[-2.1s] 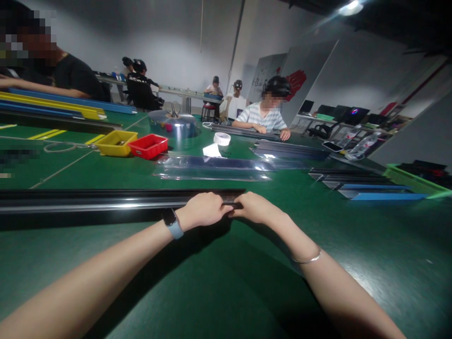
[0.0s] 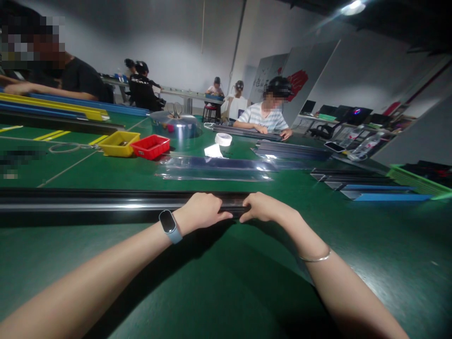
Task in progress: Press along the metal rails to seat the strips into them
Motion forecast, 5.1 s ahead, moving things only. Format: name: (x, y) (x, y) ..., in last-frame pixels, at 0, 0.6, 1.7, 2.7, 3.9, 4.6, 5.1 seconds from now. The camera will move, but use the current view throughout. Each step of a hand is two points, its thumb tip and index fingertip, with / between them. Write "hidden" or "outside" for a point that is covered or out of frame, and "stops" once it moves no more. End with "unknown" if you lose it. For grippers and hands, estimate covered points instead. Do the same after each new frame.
long black metal rail: (126, 204) (129, 204) (105, 211) (102, 210) (112, 209) (104, 211) (109, 211)
left hand: (233, 216)/(216, 210) (232, 215)/(215, 210) (176, 224)/(165, 215) (169, 221)/(156, 216) (170, 220)/(159, 215) (169, 222)/(159, 216) (174, 222)/(162, 217)
right hand: (241, 222)/(248, 216) (244, 200)/(250, 217) (242, 212)/(243, 221) (233, 213)/(234, 220) (235, 212)/(235, 214) (219, 224)/(228, 219) (220, 221)/(236, 220)

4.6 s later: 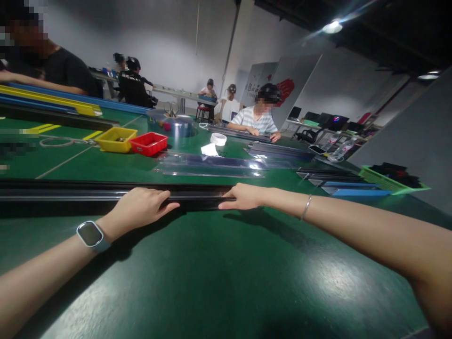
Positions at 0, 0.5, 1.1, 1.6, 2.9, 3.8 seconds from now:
long black metal rail: (119, 196) (123, 196) (145, 200) (145, 199) (140, 198) (137, 199)
left hand: (176, 207)/(164, 204) (181, 207)/(167, 205) (212, 209)/(197, 206) (212, 209)/(200, 205) (201, 206)/(187, 206) (200, 206)/(186, 206)
right hand: (220, 208)/(226, 206) (222, 205)/(234, 208) (235, 207)/(244, 209) (235, 211)/(234, 204) (247, 209)/(244, 201) (233, 212)/(233, 205)

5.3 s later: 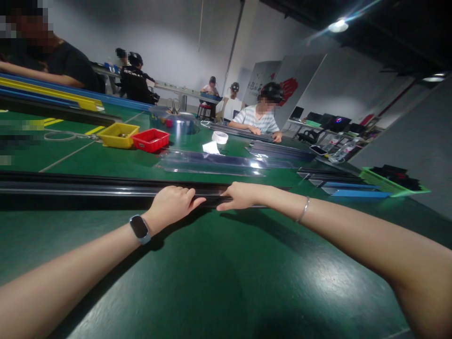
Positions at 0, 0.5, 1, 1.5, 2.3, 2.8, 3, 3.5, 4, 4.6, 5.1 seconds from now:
long black metal rail: (141, 192) (142, 192) (142, 191) (163, 193) (166, 193) (169, 194) (172, 193) (196, 192) stops
right hand: (220, 210)/(224, 203) (207, 209)/(204, 202) (211, 208)/(206, 198) (242, 205)/(232, 194) (227, 207)/(226, 200) (226, 206)/(228, 200) (229, 206)/(230, 199) (249, 203)/(246, 196) (248, 203)/(245, 194) (242, 205)/(242, 196) (234, 205)/(238, 197)

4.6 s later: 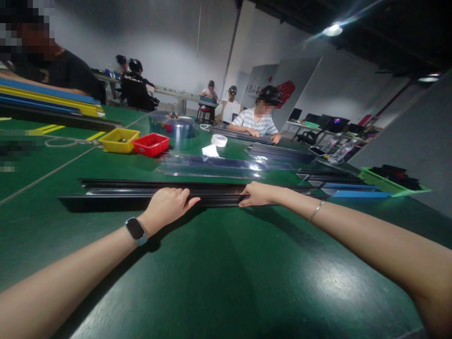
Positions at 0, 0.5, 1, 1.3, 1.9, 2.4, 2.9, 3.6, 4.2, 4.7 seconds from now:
long black metal rail: (196, 196) (194, 195) (194, 195) (193, 195) (195, 194) (195, 194) (208, 195) (224, 196) stops
right hand: (241, 207)/(241, 199) (233, 207)/(237, 199) (224, 209)/(229, 200) (222, 210)/(225, 201) (207, 209)/(211, 200) (208, 207)/(209, 201) (220, 206)/(222, 202) (237, 208)/(236, 198) (223, 210)/(227, 201) (206, 210)/(211, 201)

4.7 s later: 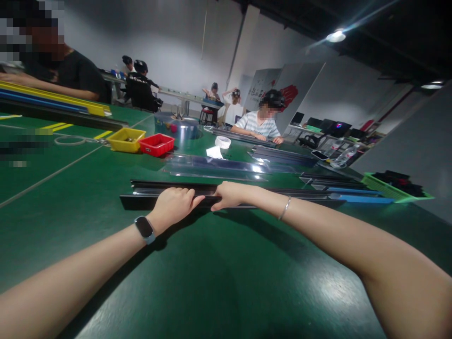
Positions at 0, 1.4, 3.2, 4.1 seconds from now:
long black metal rail: (231, 196) (235, 200) (263, 198) (266, 199)
right hand: (213, 211)/(217, 202) (212, 211)/(221, 206) (239, 209)/(240, 203) (221, 210)/(225, 203)

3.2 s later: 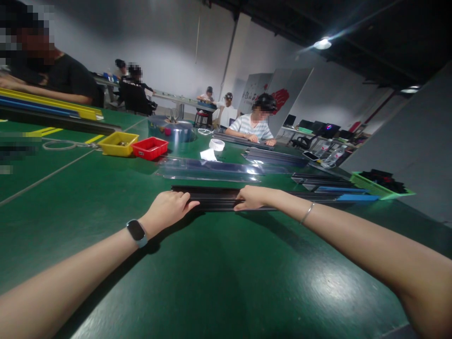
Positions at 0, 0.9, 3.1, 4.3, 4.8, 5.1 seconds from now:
right hand: (234, 211)/(236, 205) (217, 212)/(221, 205) (187, 198)/(189, 204) (158, 202)/(169, 211) (163, 195)/(171, 197) (163, 194)/(171, 195)

